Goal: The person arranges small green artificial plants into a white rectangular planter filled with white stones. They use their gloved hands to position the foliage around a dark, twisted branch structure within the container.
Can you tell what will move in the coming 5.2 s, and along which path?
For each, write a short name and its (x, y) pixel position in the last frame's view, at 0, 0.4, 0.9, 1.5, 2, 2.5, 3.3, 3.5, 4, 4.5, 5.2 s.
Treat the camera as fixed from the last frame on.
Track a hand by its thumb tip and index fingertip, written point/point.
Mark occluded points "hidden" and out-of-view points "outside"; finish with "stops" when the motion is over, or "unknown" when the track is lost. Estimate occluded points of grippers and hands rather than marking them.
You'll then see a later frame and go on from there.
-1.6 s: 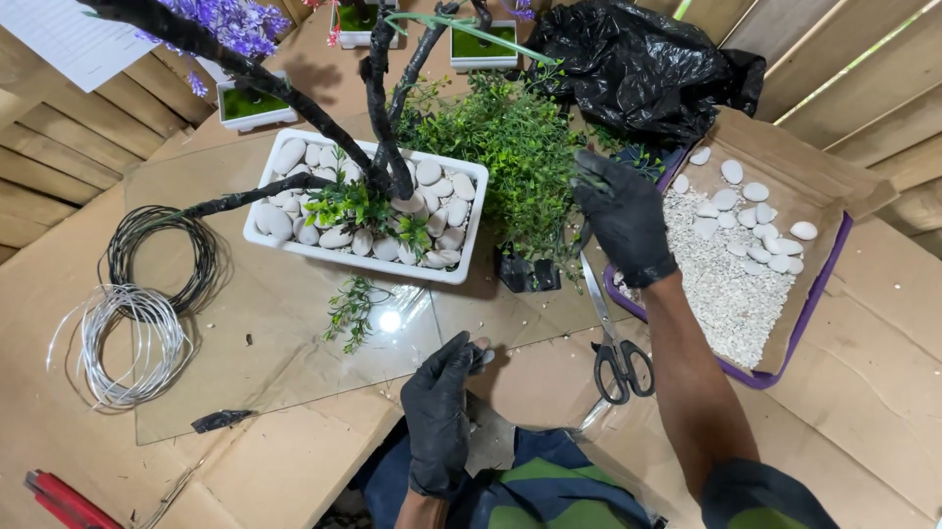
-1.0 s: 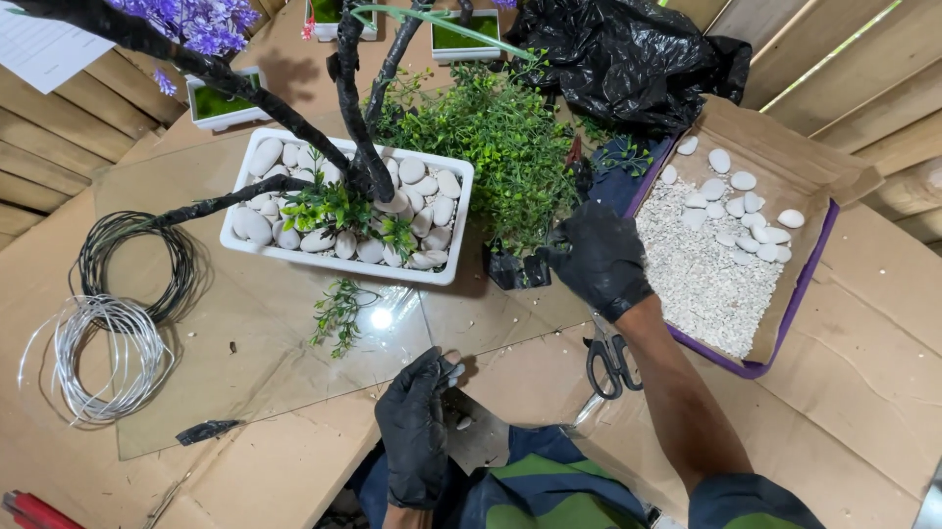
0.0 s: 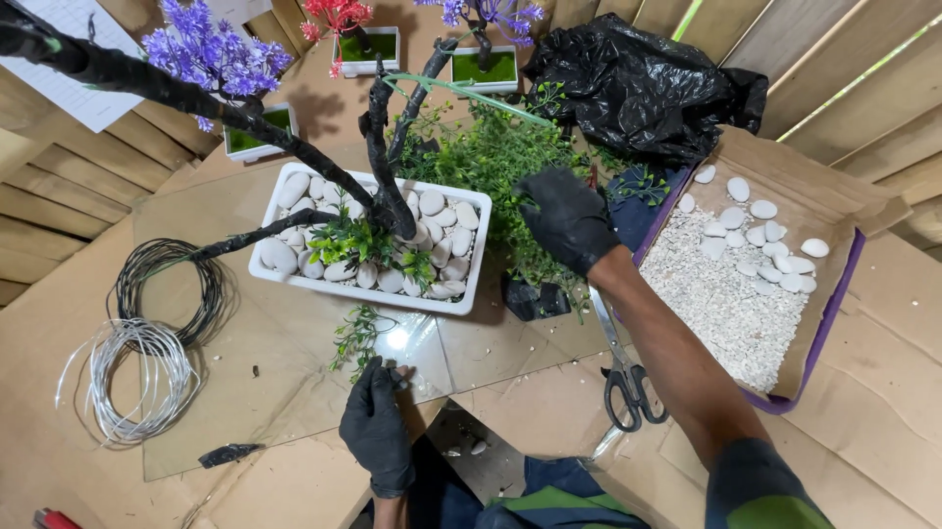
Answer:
small green artificial leaf sprig: hidden hidden hidden hidden (528, 96) (531, 94) (514, 85) (510, 83) (498, 77) (530, 220) (467, 392)
left hand: (377, 379)/(371, 365) (388, 378)/(378, 365) (390, 379)/(377, 364) (391, 382)/(377, 366) (391, 379)/(378, 365) (393, 378)/(378, 363) (395, 380)/(378, 364) (394, 380)/(379, 364) (396, 378)/(380, 363) (393, 384)/(381, 368) (364, 398)/(359, 375)
right hand: (521, 205)/(516, 191) (591, 208)/(595, 196) (571, 123)/(543, 113) (497, 104)/(496, 89) (530, 95)/(512, 70) (521, 65)/(515, 85) (493, 79)/(490, 80) (493, 97)/(483, 92) (502, 83)/(491, 71) (529, 220)/(527, 225) (447, 390)/(434, 381)

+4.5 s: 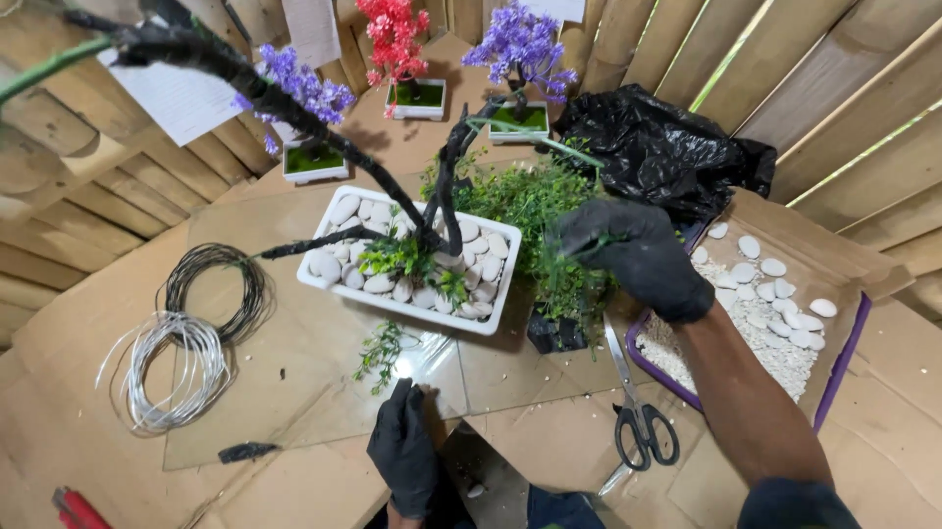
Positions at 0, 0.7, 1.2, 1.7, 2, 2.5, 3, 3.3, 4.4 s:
small green artificial leaf sprig: (567, 253) (490, 411) (489, 434) (480, 435) (474, 456) (413, 411) (410, 407) (410, 415) (399, 371)
left hand: (416, 401)/(406, 384) (391, 409)/(390, 386) (385, 372)/(352, 337) (375, 398)/(369, 367) (451, 455)/(457, 429) (412, 433)/(414, 422) (423, 431)/(433, 406) (439, 437)/(447, 412) (418, 351)/(409, 340)
right hand: (565, 253)/(564, 256) (472, 406)/(460, 397) (477, 402)/(462, 411) (469, 413)/(460, 421) (462, 433)/(449, 434) (497, 422)/(458, 411) (446, 446)/(445, 426) (449, 431)/(444, 420) (424, 347)/(429, 337)

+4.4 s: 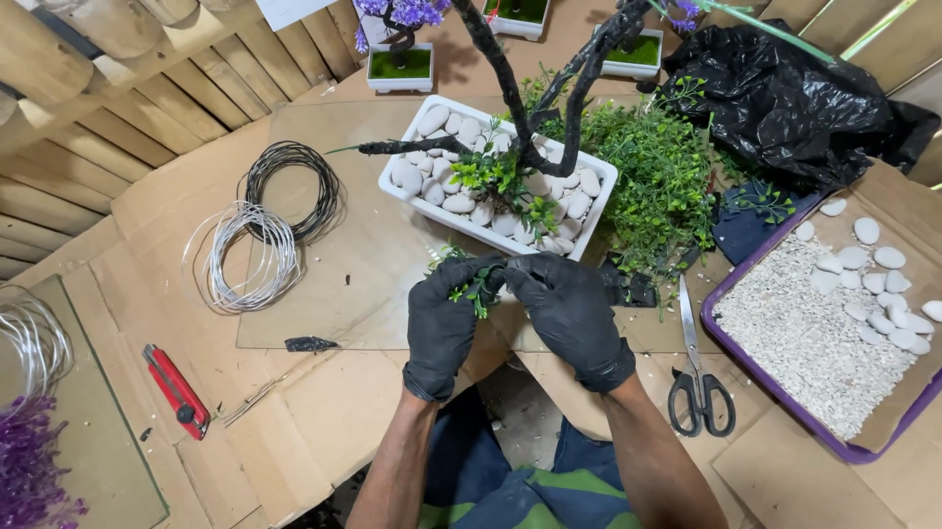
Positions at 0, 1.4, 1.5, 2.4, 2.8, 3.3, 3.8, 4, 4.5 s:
small green artificial leaf sprig: (477, 288) (455, 213) (455, 212) (456, 214) (460, 216) stops
left hand: (500, 271)/(493, 258) (474, 208)/(456, 196) (476, 204)/(458, 193) (478, 196)/(462, 191) (488, 203)/(472, 201) (487, 204)/(473, 200) (482, 202)/(464, 193) (488, 201)/(466, 191) (490, 201)/(465, 191)
right hand: (505, 268)/(509, 260) (573, 295)/(586, 285) (566, 296)/(583, 286) (570, 288)/(585, 281) (559, 196)/(569, 187) (514, 170)/(527, 148) (507, 184)/(519, 150) (504, 179)/(519, 154) (499, 180)/(516, 153)

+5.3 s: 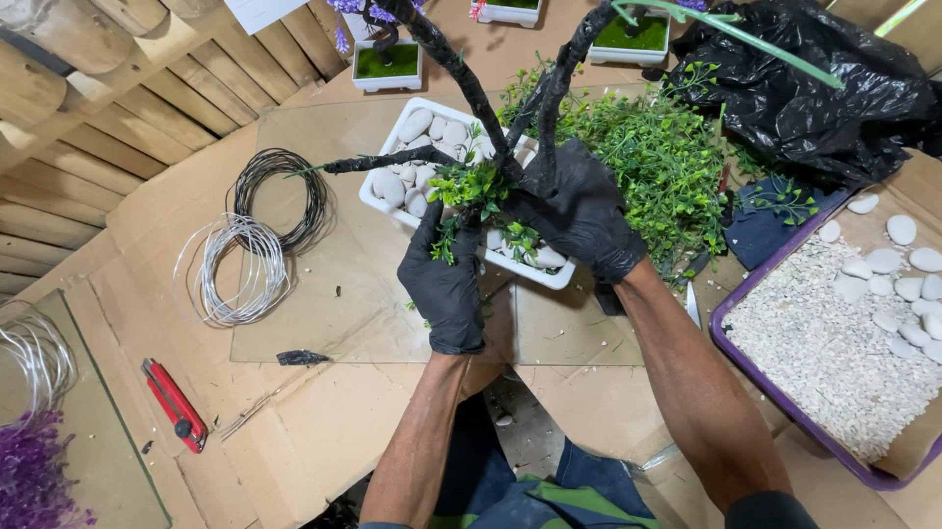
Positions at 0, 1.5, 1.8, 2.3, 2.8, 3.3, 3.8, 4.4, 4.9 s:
left hand: (473, 222)/(438, 203) (466, 213)/(431, 199) (466, 212)/(432, 197) (470, 215)/(427, 196) (465, 217)/(421, 195) (465, 212)/(419, 188) (472, 214)/(428, 189) (474, 209)/(438, 189) (476, 207)/(436, 186)
right hand: (490, 201)/(501, 165) (487, 199)/(504, 168) (486, 199)/(504, 168) (485, 196)/(505, 167) (485, 199)/(506, 173) (483, 201)/(507, 176) (484, 203)/(510, 181) stops

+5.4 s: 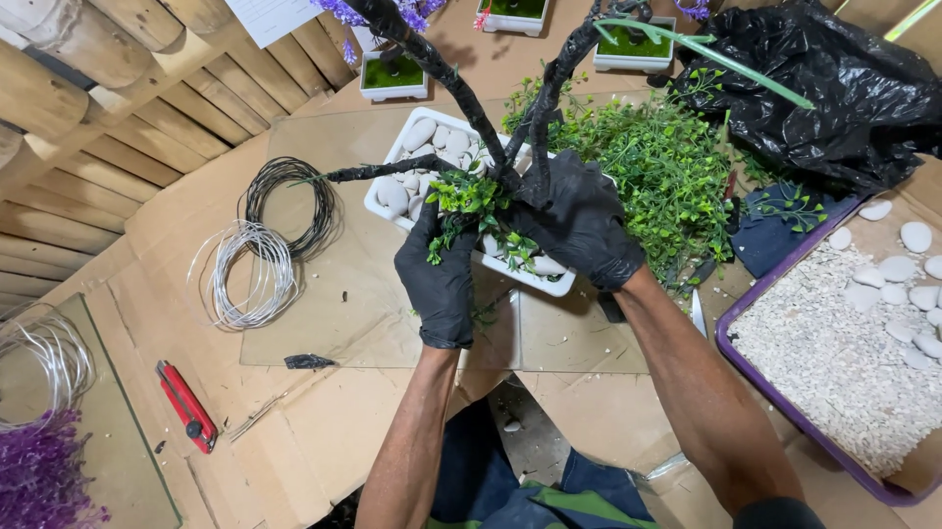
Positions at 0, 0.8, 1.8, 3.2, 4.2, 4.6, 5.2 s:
left hand: (477, 215)/(434, 194) (472, 215)/(434, 197) (469, 210)/(440, 191) (468, 216)/(439, 188) (463, 204)/(436, 187) (468, 215)/(438, 189) (436, 279)/(417, 257)
right hand: (481, 202)/(517, 189) (479, 213)/(516, 189) (489, 217)/(507, 188) (501, 213)/(517, 189) (492, 214)/(504, 174) (505, 215)/(520, 183) (512, 200)/(523, 186)

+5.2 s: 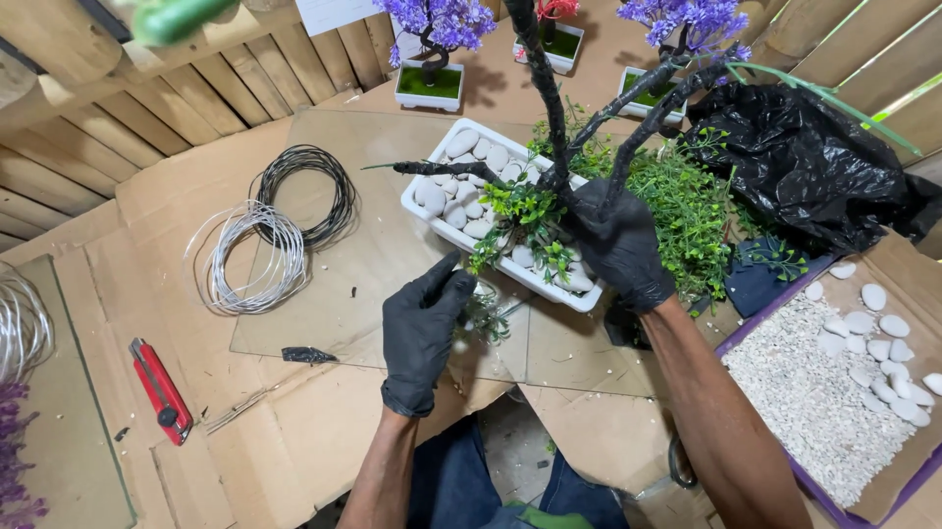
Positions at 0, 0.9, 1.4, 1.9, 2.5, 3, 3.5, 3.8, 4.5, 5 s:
green artificial sprig with yellowish tips: (484, 316) (484, 316) (484, 316) (484, 316) (479, 313) (483, 323) (466, 312) (465, 313) (469, 314) (444, 301)
left hand: (474, 278)/(452, 256) outside/(549, 514) unknown
right hand: (547, 214)/(558, 203) (564, 193)/(566, 197) (562, 194)/(566, 201) (556, 199)/(558, 199) (585, 342)/(582, 339) (513, 346)/(535, 314) (493, 336)/(510, 313) (513, 338)/(516, 327) (524, 333)/(512, 313) (508, 320)/(504, 303)

